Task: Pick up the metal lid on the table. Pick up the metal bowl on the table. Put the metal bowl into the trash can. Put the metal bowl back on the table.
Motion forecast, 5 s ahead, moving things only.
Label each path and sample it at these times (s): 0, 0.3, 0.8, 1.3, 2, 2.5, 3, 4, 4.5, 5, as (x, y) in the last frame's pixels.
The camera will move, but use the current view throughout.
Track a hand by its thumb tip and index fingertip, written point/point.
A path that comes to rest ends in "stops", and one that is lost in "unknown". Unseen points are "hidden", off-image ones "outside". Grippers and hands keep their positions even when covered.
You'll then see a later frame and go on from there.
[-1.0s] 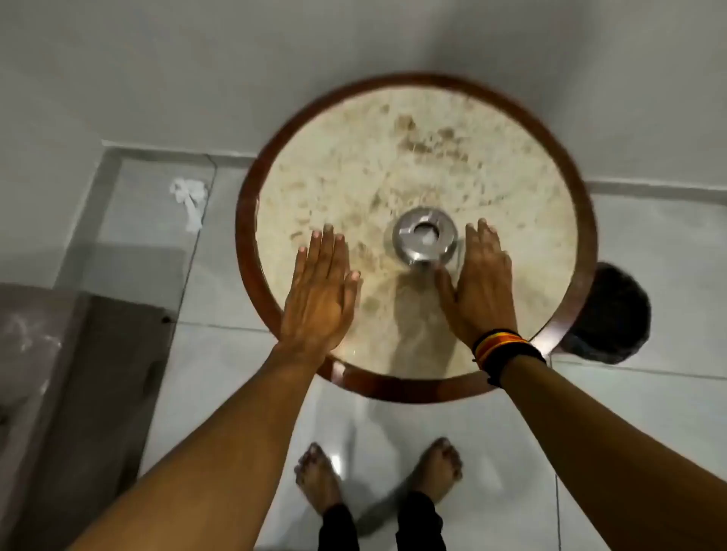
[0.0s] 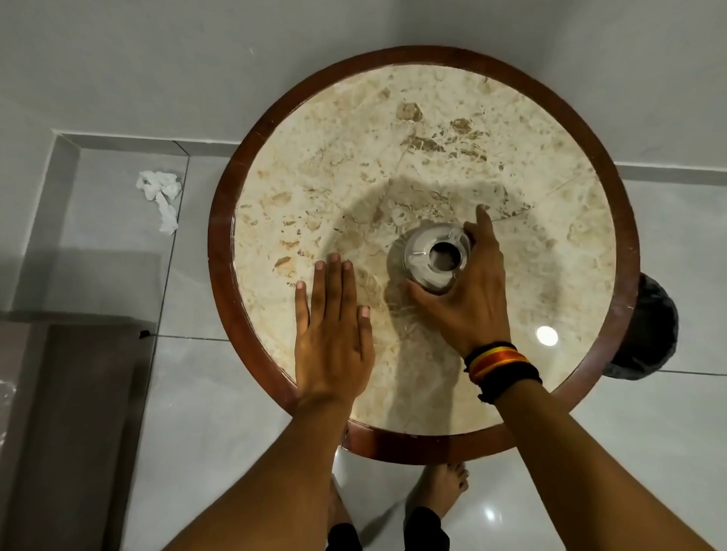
round metal lid with center hole: (438, 255) (476, 177) (465, 168) (465, 168) (465, 168) (465, 168) (465, 168) (463, 166) (453, 173) (451, 172)
shallow metal bowl: hidden (439, 260) (439, 260) (528, 258) (653, 321) (627, 335) (702, 236) (435, 262) stops
right hand: (406, 279)/(481, 210) (435, 189)/(529, 137) (462, 235)/(478, 206) (534, 307)/(524, 289) (666, 340)/(668, 341) (630, 353)/(631, 349) (717, 279)/(706, 280) (441, 190)/(492, 134) (423, 188)/(475, 129) (413, 183)/(474, 148)

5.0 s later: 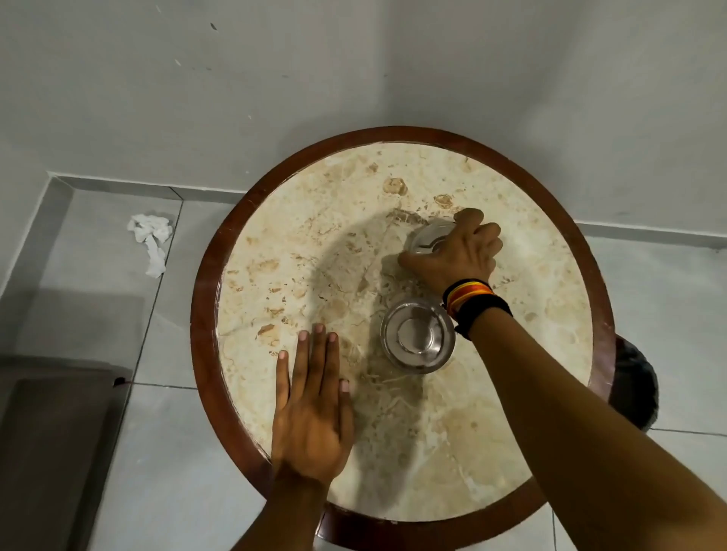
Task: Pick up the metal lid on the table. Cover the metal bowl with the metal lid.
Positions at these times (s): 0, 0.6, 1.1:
round metal lid with center hole: (434, 243) (416, 317) (402, 329)
right hand: (397, 256)/(456, 224) (388, 346)/(419, 276) (368, 353)/(405, 284)

